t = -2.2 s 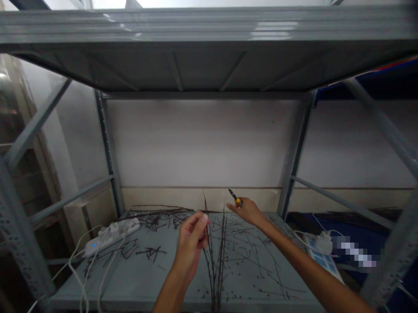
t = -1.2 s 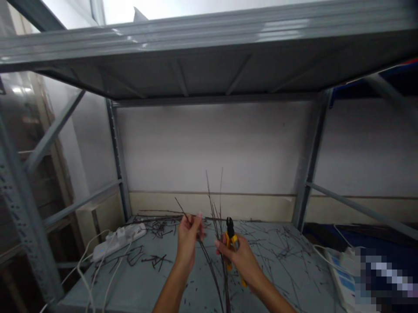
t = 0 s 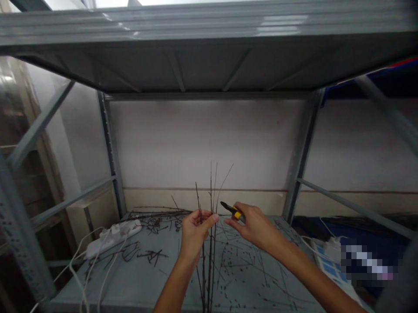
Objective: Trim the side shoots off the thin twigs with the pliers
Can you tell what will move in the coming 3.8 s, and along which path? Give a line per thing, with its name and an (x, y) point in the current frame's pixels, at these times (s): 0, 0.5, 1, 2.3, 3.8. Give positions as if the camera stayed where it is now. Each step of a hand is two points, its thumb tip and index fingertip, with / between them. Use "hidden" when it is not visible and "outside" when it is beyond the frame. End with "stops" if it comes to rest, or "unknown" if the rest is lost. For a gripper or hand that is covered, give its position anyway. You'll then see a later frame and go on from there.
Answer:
yellow-handled pliers: (235, 213) (236, 211) (236, 210) (237, 198) hidden
left hand: (217, 215)/(213, 216) (220, 216)/(215, 217) (220, 216)/(215, 217) (219, 217)/(214, 219) (203, 218)/(200, 219)
right hand: (226, 220)/(233, 219) (229, 217)/(234, 215) (227, 211)/(237, 220) (226, 199)/(234, 209) unknown

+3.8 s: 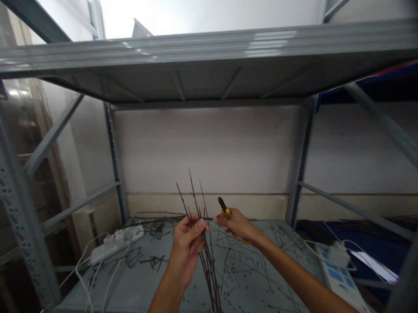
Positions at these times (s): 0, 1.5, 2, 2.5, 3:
yellow-handled pliers: hidden (220, 243) (233, 212) (230, 201) (229, 201)
bunch of thin branching twigs: (205, 248) (198, 238) (198, 250) (199, 252) (197, 256)
left hand: (204, 221)/(201, 222) (201, 215)/(201, 214) (211, 220)/(210, 223) stops

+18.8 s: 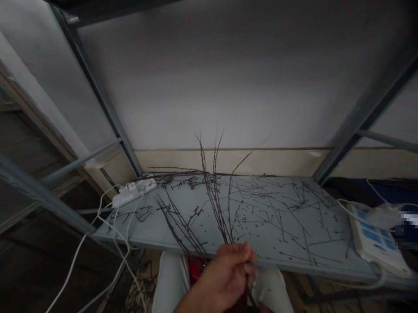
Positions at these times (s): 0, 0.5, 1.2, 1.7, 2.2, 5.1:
yellow-handled pliers: hidden hidden (279, 309) (284, 311) outside hidden
bunch of thin branching twigs: (219, 222) (238, 210) (270, 190) (281, 226) (270, 228) hidden
curved twig branch: hidden hidden (255, 200) (268, 216) (262, 221) hidden
left hand: (251, 244)/(249, 253) (118, 185)/(123, 189) outside/(221, 289) outside/(266, 306) outside/(267, 311) unknown

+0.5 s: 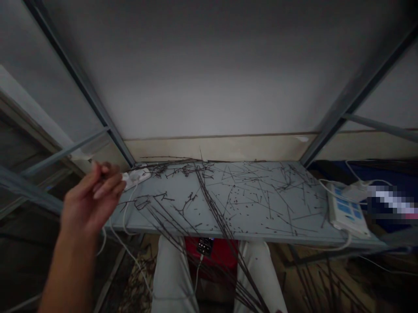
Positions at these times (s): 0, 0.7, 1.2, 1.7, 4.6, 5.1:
yellow-handled pliers: hidden (263, 273) (267, 274) (264, 281) hidden hidden
bunch of thin branching twigs: (229, 193) (259, 173) (268, 204) (258, 207) hidden hidden
curved twig branch: hidden (245, 183) (256, 197) (251, 201) hidden (224, 194)
left hand: (106, 175)/(112, 179) (210, 287)/(214, 263) (256, 294)/(253, 272) (250, 287)/(253, 275) unknown

